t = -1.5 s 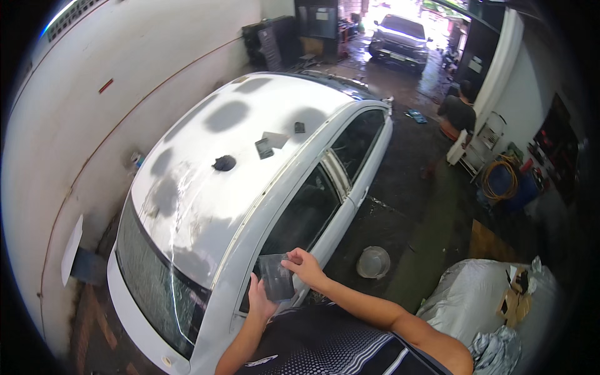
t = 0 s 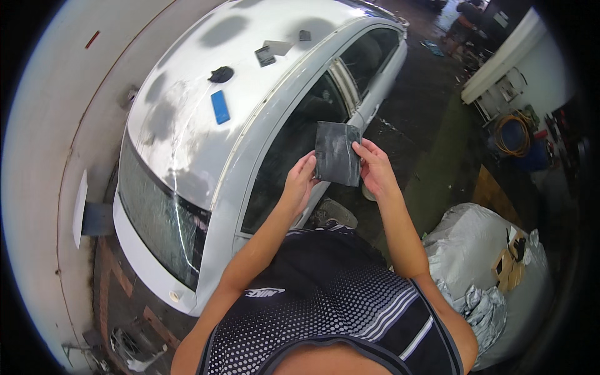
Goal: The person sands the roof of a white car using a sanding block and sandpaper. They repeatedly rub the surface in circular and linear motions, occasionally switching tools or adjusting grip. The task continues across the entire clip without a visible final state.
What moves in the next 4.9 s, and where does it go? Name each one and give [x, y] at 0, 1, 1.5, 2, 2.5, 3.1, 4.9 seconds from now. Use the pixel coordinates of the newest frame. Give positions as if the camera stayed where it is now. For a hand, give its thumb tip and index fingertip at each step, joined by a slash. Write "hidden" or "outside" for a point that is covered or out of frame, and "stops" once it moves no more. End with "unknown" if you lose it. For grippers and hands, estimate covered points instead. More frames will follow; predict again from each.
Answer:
dark gray sandpaper sheet: [337, 154] [344, 180] [356, 177] [371, 198] [218, 169] [212, 164] [172, 129]
left hand: [312, 157]/[319, 153] [337, 182]/[330, 170] [341, 199]/[342, 168] [357, 206]/[363, 198] [224, 166]/[222, 170] [225, 172]/[205, 159] [175, 116]/[161, 128]
right hand: [355, 144]/[351, 138] [356, 170]/[359, 158] [367, 162]/[366, 156] [380, 182]/[375, 177] [395, 177]/[391, 179] [221, 84]/[223, 65] [224, 78]/[228, 66]

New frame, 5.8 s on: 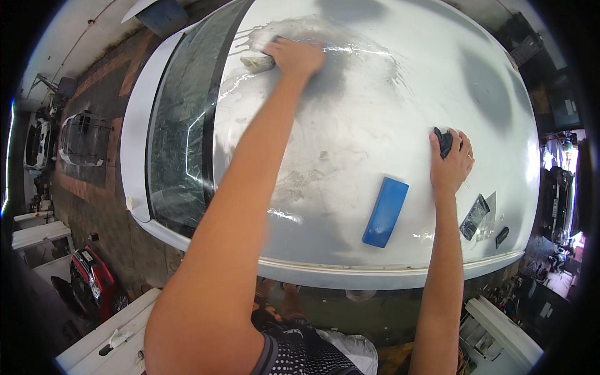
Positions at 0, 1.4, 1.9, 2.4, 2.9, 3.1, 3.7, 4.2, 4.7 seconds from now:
dark gray sandpaper sheet: [276, 45] hidden hidden hidden hidden hidden [255, 33] [259, 44] hidden
left hand: [312, 39]/[277, 38] [336, 31]/[298, 22] [310, 20]/[280, 16] [317, 28]/[278, 25] [319, 19]/[292, 16] [347, 31]/[323, 21] [305, 25]/[274, 22] [322, 29]/[274, 28] [328, 25]/[298, 15]

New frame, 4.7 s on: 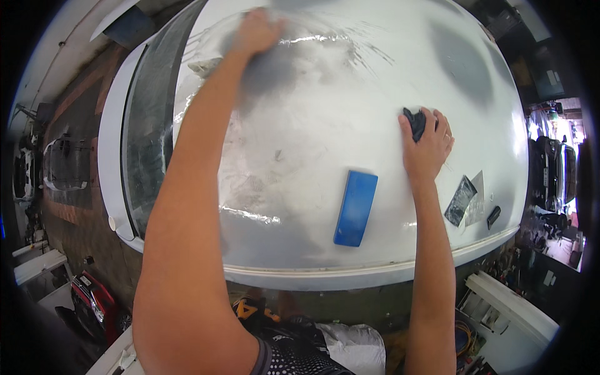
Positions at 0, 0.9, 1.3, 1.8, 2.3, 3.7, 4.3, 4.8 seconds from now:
dark gray sandpaper sheet: hidden hidden [314, 62] [243, 44] [226, 44] hidden [245, 84] [244, 76]
left hand: [289, 18]/[259, 12] [291, 29]/[265, 22] [324, 74]/[305, 44] [283, 46]/[249, 35] [271, 24]/[239, 33] [237, 82]/[232, 76] [244, 87]/[230, 74] [255, 81]/[239, 69]

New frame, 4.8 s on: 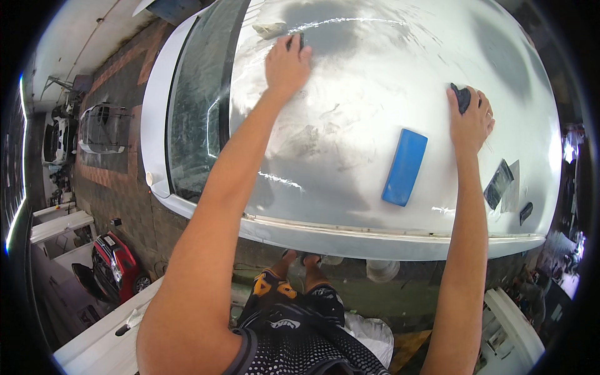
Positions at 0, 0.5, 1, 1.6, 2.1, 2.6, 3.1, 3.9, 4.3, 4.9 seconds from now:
dark gray sandpaper sheet: [295, 42] [279, 45] [263, 49] [275, 25] [286, 7] [352, 9] [391, 32] outside [300, 16] [338, 52]
left hand: [306, 46]/[290, 36] [304, 43]/[288, 37] [293, 60]/[281, 44] [330, 66]/[315, 39] [316, 24]/[304, 3] [373, 38]/[362, 13] [393, 51]/[394, 31] [329, 11]/[319, 1] [370, 33]/[352, 15] [341, 60]/[332, 35]
right hand: [449, 92]/[469, 87] [448, 91]/[469, 86] [449, 89]/[469, 84] [446, 89]/[467, 85] [433, 82]/[455, 77] [443, 92]/[464, 88] [452, 101]/[472, 98] [442, 91]/[463, 87] [450, 97]/[471, 94] [449, 92]/[469, 88]

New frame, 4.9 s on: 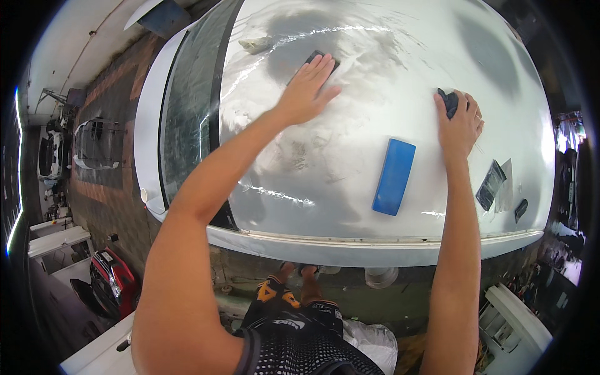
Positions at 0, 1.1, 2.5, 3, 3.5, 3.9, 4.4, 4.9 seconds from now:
dark gray sandpaper sheet: [321, 63] [236, 63] [287, 42] [320, 71] [276, 25] [274, 30] [291, 40] [272, 23]
left hand: [324, 70]/[315, 46] [254, 67]/[247, 54] [315, 65]/[313, 48] [321, 77]/[325, 59] [306, 27]/[285, 19] [313, 24]/[280, 23] [328, 41]/[291, 30] [310, 11]/[276, 18]

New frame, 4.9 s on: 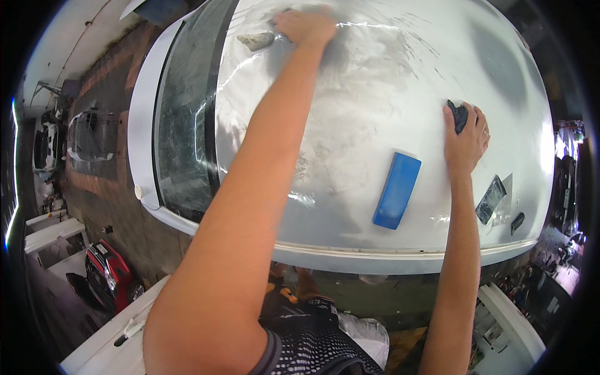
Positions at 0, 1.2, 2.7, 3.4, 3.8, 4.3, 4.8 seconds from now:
dark gray sandpaper sheet: [282, 18] [327, 71] [293, 69] [301, 67] [315, 52] [309, 63] [281, 66]
left hand: [323, 8]/[287, 13] [330, 86]/[321, 64] [254, 130]/[243, 110] [254, 131]/[242, 111] unknown
right hand: [446, 110]/[467, 104] [447, 111]/[468, 106] [280, 75]/[277, 59] [306, 59]/[306, 49] [314, 56]/[316, 42] [317, 68]/[307, 50] [292, 67]/[275, 59]

